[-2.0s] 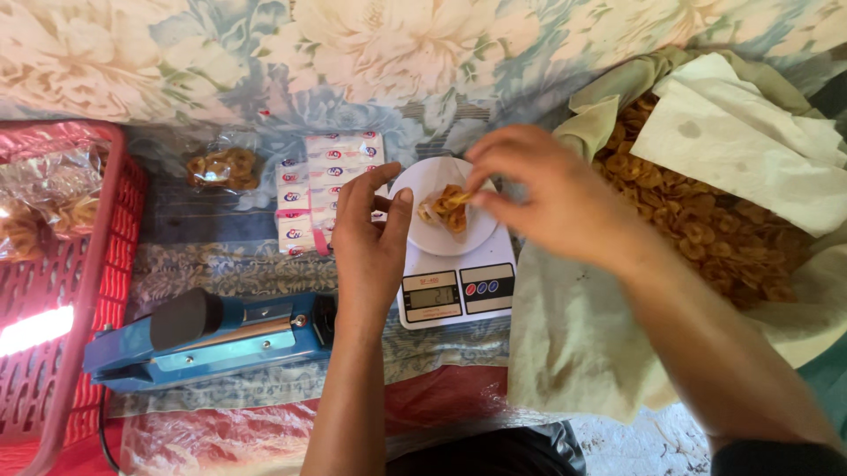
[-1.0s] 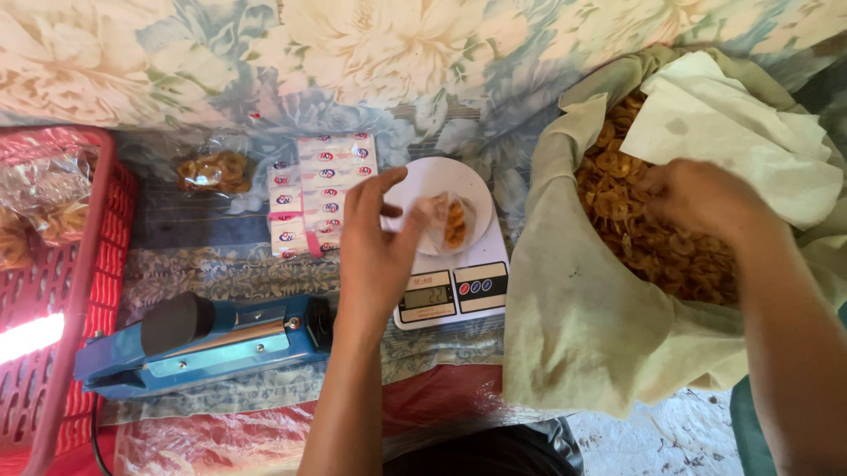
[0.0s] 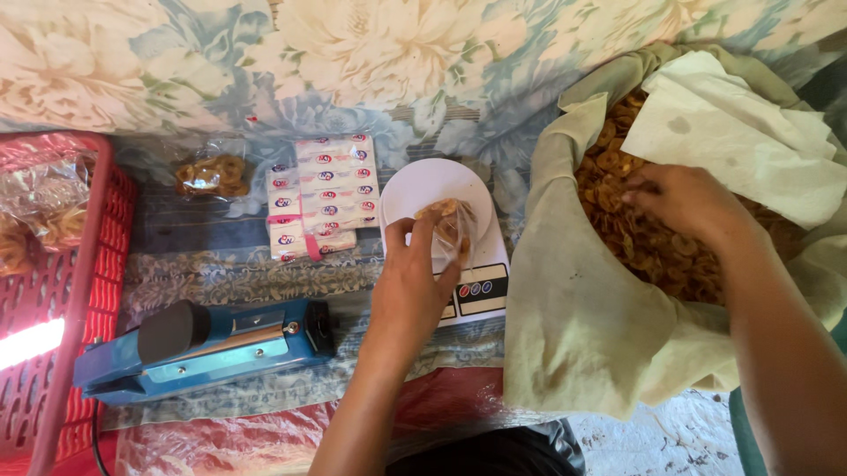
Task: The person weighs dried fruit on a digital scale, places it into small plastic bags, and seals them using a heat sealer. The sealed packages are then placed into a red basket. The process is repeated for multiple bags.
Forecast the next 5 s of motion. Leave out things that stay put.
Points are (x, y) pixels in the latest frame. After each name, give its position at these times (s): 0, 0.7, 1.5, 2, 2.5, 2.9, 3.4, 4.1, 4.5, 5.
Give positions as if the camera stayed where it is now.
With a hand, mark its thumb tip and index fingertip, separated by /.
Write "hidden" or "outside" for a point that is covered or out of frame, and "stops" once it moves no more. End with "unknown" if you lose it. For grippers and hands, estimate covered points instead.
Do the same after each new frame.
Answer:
small clear plastic bag of dried fruit: (447, 227) (446, 221) (441, 222) (435, 217) (446, 190) (438, 199) (440, 203) (448, 207) stops
left hand: (459, 269)/(436, 213) (433, 222)/(429, 198) (439, 242)/(428, 220) (424, 202)/(416, 196) (434, 190)/(427, 185) (432, 189)/(426, 185) (428, 189)/(422, 185) (441, 214)/(431, 196) (451, 232)/(432, 191) (437, 210)/(405, 176)
right hand: (629, 199)/(630, 186) (649, 213)/(648, 192) (493, 259)/(488, 241) (449, 223)/(444, 200) (466, 201)/(471, 192) (446, 205)/(443, 191) (458, 202)/(447, 188) (603, 211)/(607, 191) (632, 219)/(634, 194) (640, 221)/(648, 196)

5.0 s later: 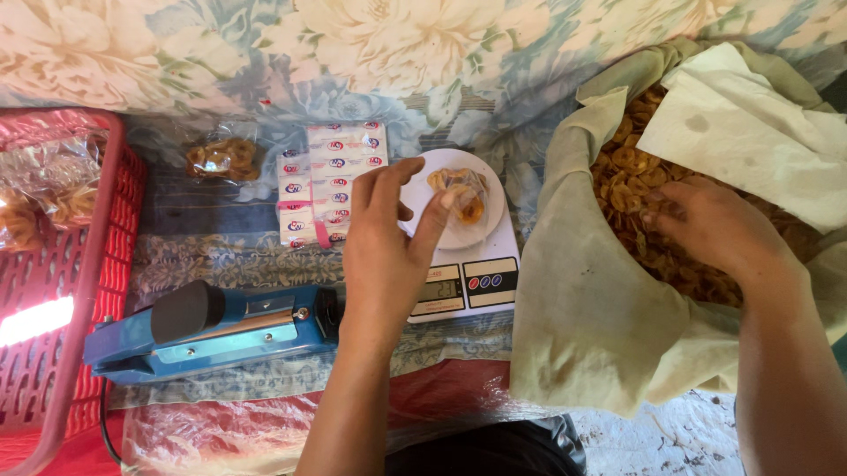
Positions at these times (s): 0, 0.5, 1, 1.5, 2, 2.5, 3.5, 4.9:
left hand: (451, 199)/(418, 163) (443, 202)/(421, 170) (440, 203)/(420, 173) (435, 206)/(418, 175) (435, 212)/(422, 182) (449, 226)/(436, 203) (410, 201)/(400, 186) (445, 229)/(430, 193)
right hand: (653, 217)/(662, 192) (674, 192)/(664, 184) (654, 191)/(651, 179) (641, 191)/(641, 175) (629, 177)/(638, 160) (475, 259)/(478, 247) (570, 216)/(573, 190) (471, 229)/(473, 217)

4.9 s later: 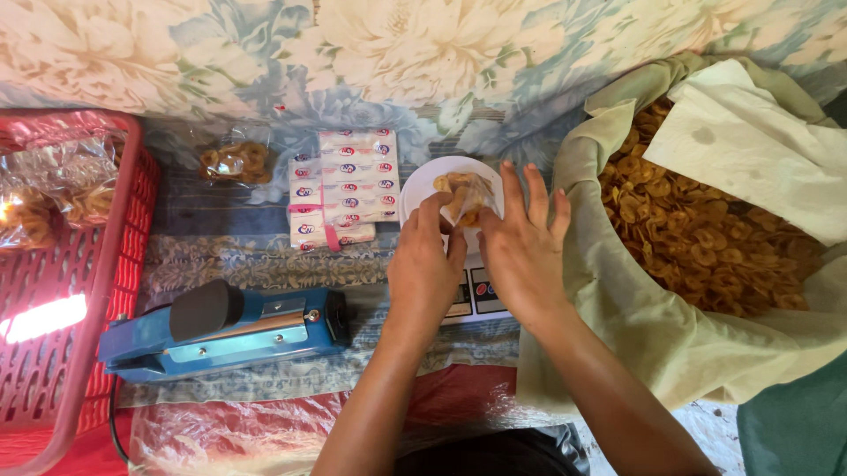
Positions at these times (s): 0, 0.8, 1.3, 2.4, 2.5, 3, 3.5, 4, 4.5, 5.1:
small clear plastic bag of dried fruit: (464, 198) (463, 200) (464, 198) (466, 195) (477, 190) (454, 233) (435, 213) (435, 213) (439, 221) (457, 196)
left hand: (459, 233)/(445, 198) (459, 231)/(445, 194) (460, 223)/(437, 188) (457, 221)/(458, 179) (463, 197)/(460, 182) (418, 199)/(427, 201) (396, 195)/(402, 192) (396, 191)/(403, 192) (405, 190)/(417, 189) (470, 221)/(436, 169)
right hand: (484, 234)/(486, 223) (490, 230)/(496, 225) (671, 223)/(686, 213) (501, 225)/(498, 215) (502, 204)/(502, 193) (525, 201)/(525, 168) (506, 296)/(478, 256) (502, 302)/(472, 267) (507, 264)/(496, 229) (497, 193)/(497, 168)

